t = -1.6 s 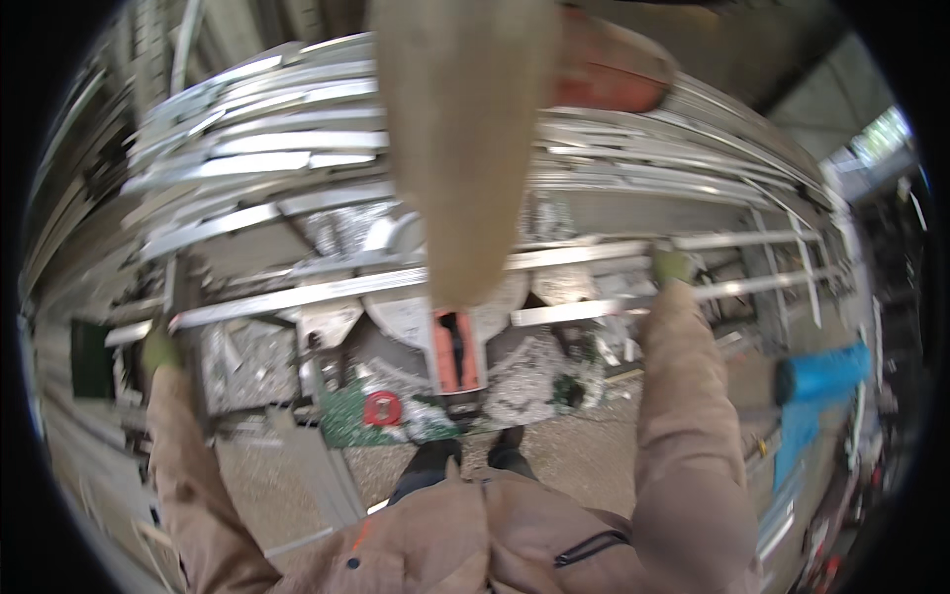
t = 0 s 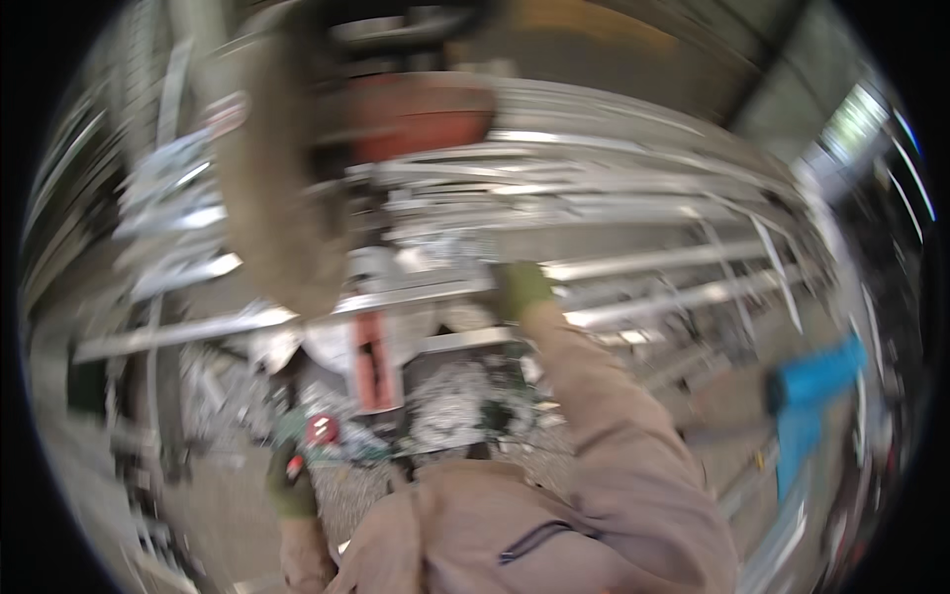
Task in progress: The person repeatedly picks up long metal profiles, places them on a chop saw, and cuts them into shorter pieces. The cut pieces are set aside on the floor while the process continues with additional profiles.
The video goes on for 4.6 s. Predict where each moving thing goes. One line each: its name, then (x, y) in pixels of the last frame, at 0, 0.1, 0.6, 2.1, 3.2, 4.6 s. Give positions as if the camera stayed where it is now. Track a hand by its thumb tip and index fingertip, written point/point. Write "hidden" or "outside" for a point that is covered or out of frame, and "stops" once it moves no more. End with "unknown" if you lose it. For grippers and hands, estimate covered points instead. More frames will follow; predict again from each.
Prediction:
long aluminium profile: (408, 294) (425, 288) (404, 295) (296, 308) (213, 325) (210, 325)
red and white marker: (295, 466) (291, 459) (286, 436) (284, 310) stops
chop saw head with blade guard: (312, 148) (312, 148) (312, 148) (336, 151) (364, 272) (398, 311)
left hand: (299, 455)/(292, 438) (295, 444)/(288, 431) (287, 432)/(281, 414) (293, 323)/(274, 303) stops
right hand: (487, 300)/(504, 280) (480, 298)/(498, 275) (522, 289)/(538, 275) (392, 29)/(393, 0) (448, 264)/(443, 199) (446, 377)/(454, 351)

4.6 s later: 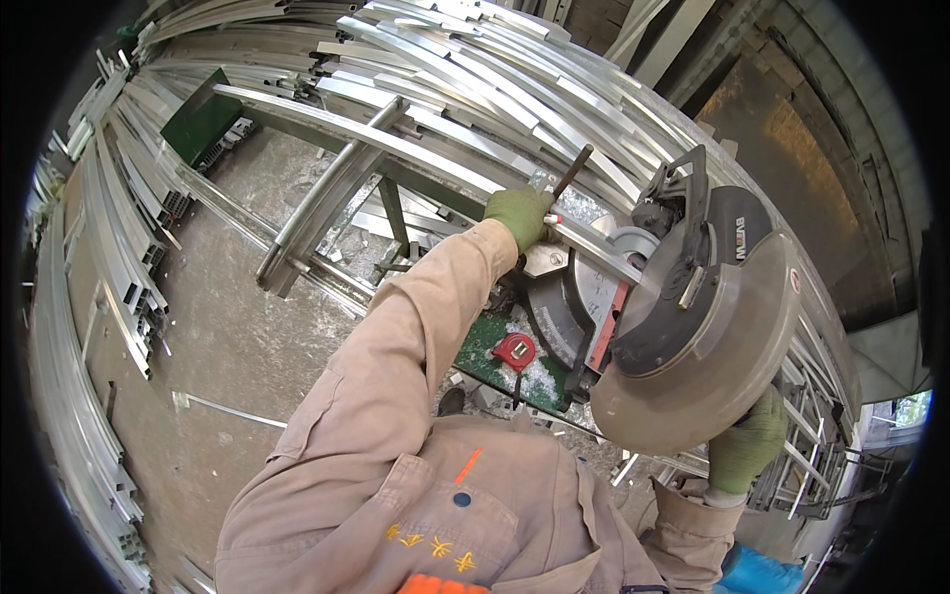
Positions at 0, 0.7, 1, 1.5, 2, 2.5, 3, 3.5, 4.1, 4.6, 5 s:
long aluminium profile: (453, 171) (454, 171) (451, 170) (426, 179) (409, 217) (385, 393) (355, 481) (332, 515) (384, 546) (377, 501) (375, 463)
red and white marker: (552, 220) (552, 219) (548, 219) (544, 235) (446, 252) (336, 403) (320, 536) (275, 534) (367, 540) (381, 503) (383, 474)
chop saw head with blade guard: (705, 319) (714, 313) (766, 232) (759, 193) stops
left hand: (555, 237)/(542, 206) (554, 238)/(542, 207) (549, 236)/(540, 203) (524, 247)/(530, 226) (468, 259)/(456, 249) (334, 362)/(352, 360) (283, 533)/(308, 484) (244, 519)/(259, 501) (342, 521)/(352, 525) (361, 491)/(372, 491) (364, 462)/(374, 461)
right hand: (728, 392)/(750, 380) (747, 381)/(770, 361) (853, 237)/(868, 205) (636, 330)/(665, 299) (608, 388)/(627, 382) (645, 515)/(655, 499) (634, 497)/(641, 489) (692, 509)/(695, 505) (459, 557)/(438, 552) (495, 407)/(504, 382) (469, 355)/(472, 352)

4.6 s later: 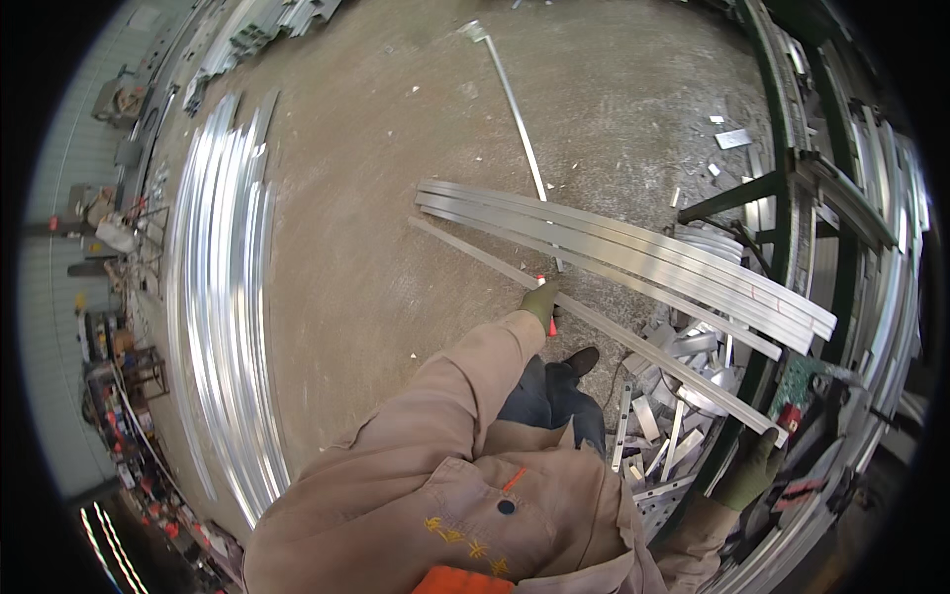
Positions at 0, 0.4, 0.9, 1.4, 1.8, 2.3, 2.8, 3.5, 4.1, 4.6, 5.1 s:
long aluminium profile: (586, 315) (601, 286) (684, 306) (679, 298) (769, 372) stops
aluminium profile with red marks: (631, 235) (631, 235) (631, 235) (631, 235) (681, 270) (704, 290) (687, 384) (819, 328) (828, 337) (826, 329) (832, 337)
red and white marker: (548, 307) (566, 293) (556, 290) (550, 303) (520, 301) (526, 253) (523, 258) (844, 351) (846, 310) (863, 275) (875, 338)
left hand: (557, 280)/(560, 292) (573, 267)/(574, 279) (558, 261)/(561, 268) (565, 264)/(566, 278) (545, 278)/(538, 290) (533, 204)/(550, 233) (544, 205)/(548, 222) (870, 354)/(855, 355) (870, 328)/(854, 321) (870, 292)/(852, 287) (869, 357)/(879, 328)
right hand: (776, 433)/(778, 427) (768, 376)/(760, 373) (767, 359)/(754, 368) (763, 356)/(747, 369) (825, 329)/(828, 339) (865, 333)/(853, 339) (803, 486)/(790, 488) outside/(718, 589) (750, 571)/(738, 570) (773, 541)/(757, 546) (784, 530)/(767, 536)

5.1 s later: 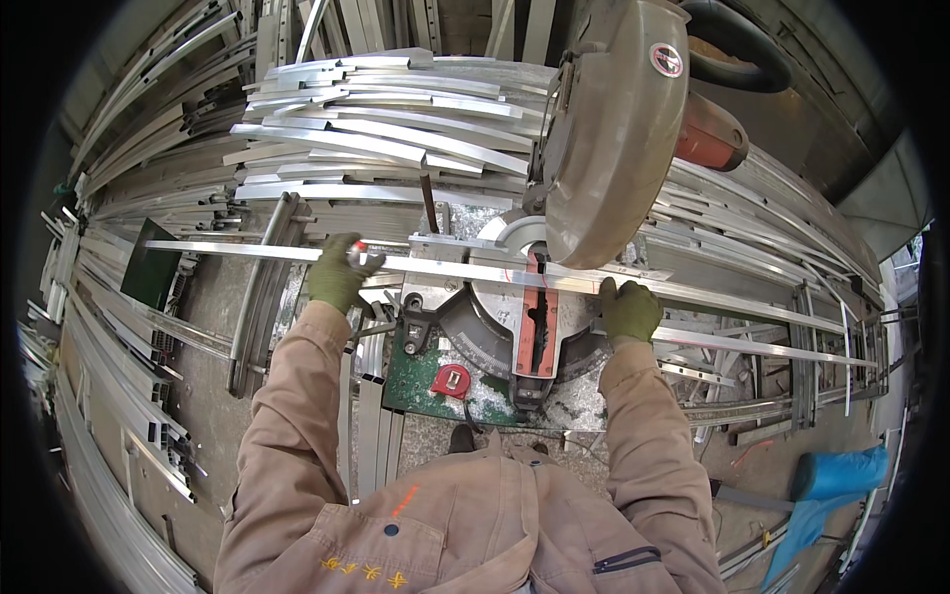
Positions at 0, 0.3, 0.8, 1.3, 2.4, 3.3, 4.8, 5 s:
plain aluminium profile: (720, 300) (720, 300) (740, 307) (730, 317) (730, 317) (730, 317) (713, 302) (699, 315)
aluminium profile with red marks: (401, 263) (411, 265) (403, 262) (407, 258) (400, 255) (422, 260) (407, 249) (406, 248)
red and white marker: (359, 249) (379, 261) (376, 258) (371, 256) (376, 256) (408, 260) (415, 245) (414, 246)
left hand: (378, 257)/(352, 240) (396, 272)/(378, 253) (391, 275)/(374, 250) (388, 270)/(371, 249) (396, 268)/(378, 250) (426, 271)/(404, 244) (430, 262)/(401, 231) (429, 262)/(401, 231)
right hand: (610, 279)/(622, 295) (663, 292)/(670, 284) (707, 301)/(709, 287) (630, 422)/(635, 433) (640, 377)/(657, 377) (617, 380)/(642, 373) (695, 300)/(691, 283) (631, 312)/(626, 298)

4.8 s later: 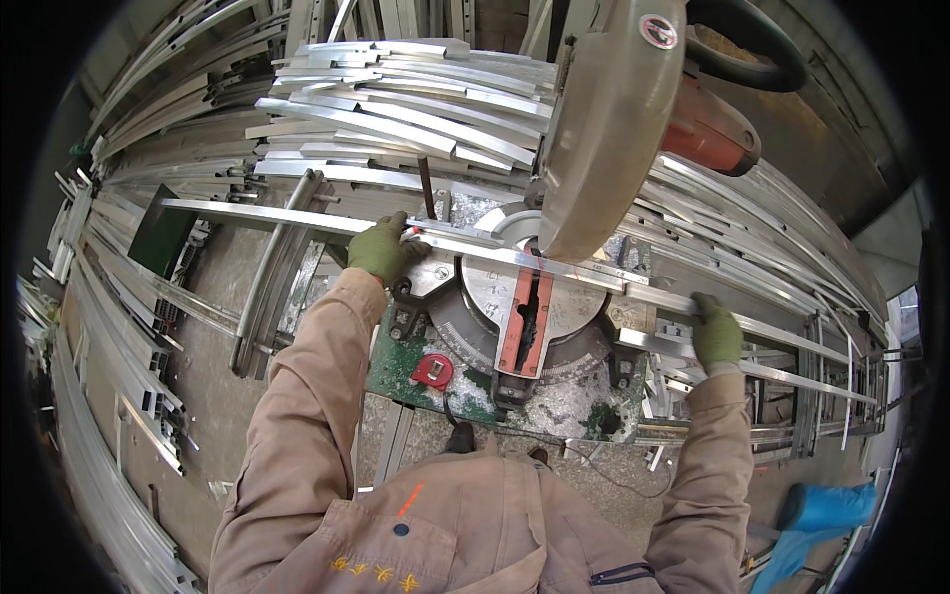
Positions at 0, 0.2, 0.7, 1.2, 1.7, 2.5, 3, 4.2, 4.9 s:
plain aluminium profile: (712, 312) (694, 322) (637, 307) (715, 315) (670, 306) (738, 319) (617, 368) (551, 397) (481, 325)
aluminium profile with red marks: (408, 235) (407, 234) (402, 234) (432, 240) (405, 248) (409, 419) (296, 474) (411, 406) (305, 479)
red and white marker: (414, 230) (413, 231) (335, 226) (345, 247) (341, 266) (275, 442) (299, 490) (278, 390) (262, 486)
left hand: (427, 249)/(402, 215) (426, 248)/(402, 216) (360, 217)/(346, 223) (346, 210)/(348, 218) (337, 229)/(337, 239) (250, 408)/(241, 386) (281, 461)/(290, 452) (220, 367)/(245, 344) (244, 460)/(252, 443)
right hand: (698, 314)/(696, 295) (629, 319)/(625, 303) (564, 302)/(561, 277) (616, 316)/(628, 296) (626, 298)/(645, 262) (725, 323)/(724, 301) (711, 360)/(706, 327) (708, 412)/(723, 390) (554, 311)/(575, 293)

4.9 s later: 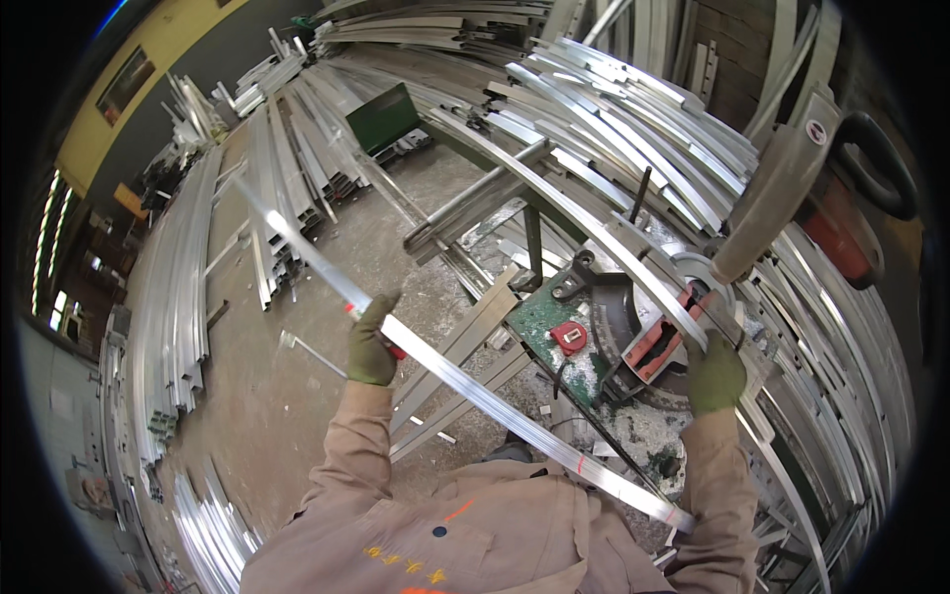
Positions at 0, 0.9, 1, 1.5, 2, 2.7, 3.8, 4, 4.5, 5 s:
plain aluminium profile: (653, 287) (614, 239) (613, 237) (611, 233) (585, 213) (534, 177) (561, 192) (568, 201) (600, 221) (605, 226)
aluminium profile with red marks: (416, 349) (485, 352) (485, 347) (478, 343) (463, 349) (302, 310) (461, 267) (488, 332) stops
red and white marker: (376, 331) (302, 338) (300, 339) (301, 344) (311, 369) (329, 394) (421, 370) (391, 348) (607, 239) (603, 223)
left hand: (380, 302)/(393, 297) (289, 303)/(307, 295) (286, 304)/(304, 296) (287, 308)/(302, 301) (303, 333)/(313, 326) (311, 364)/(318, 372) (413, 346)/(416, 350) (404, 337)/(404, 350) (614, 241)/(605, 220) (615, 237)/(601, 216)
right hand: (688, 340)/(708, 338) (645, 274)/(658, 266) (641, 271)/(653, 266) (640, 271)/(647, 258) (624, 296)/(643, 270) (649, 284)/(656, 264) (642, 298)/(656, 269) (635, 297)/(654, 271) (627, 295)/(648, 271) (677, 329)/(693, 309)

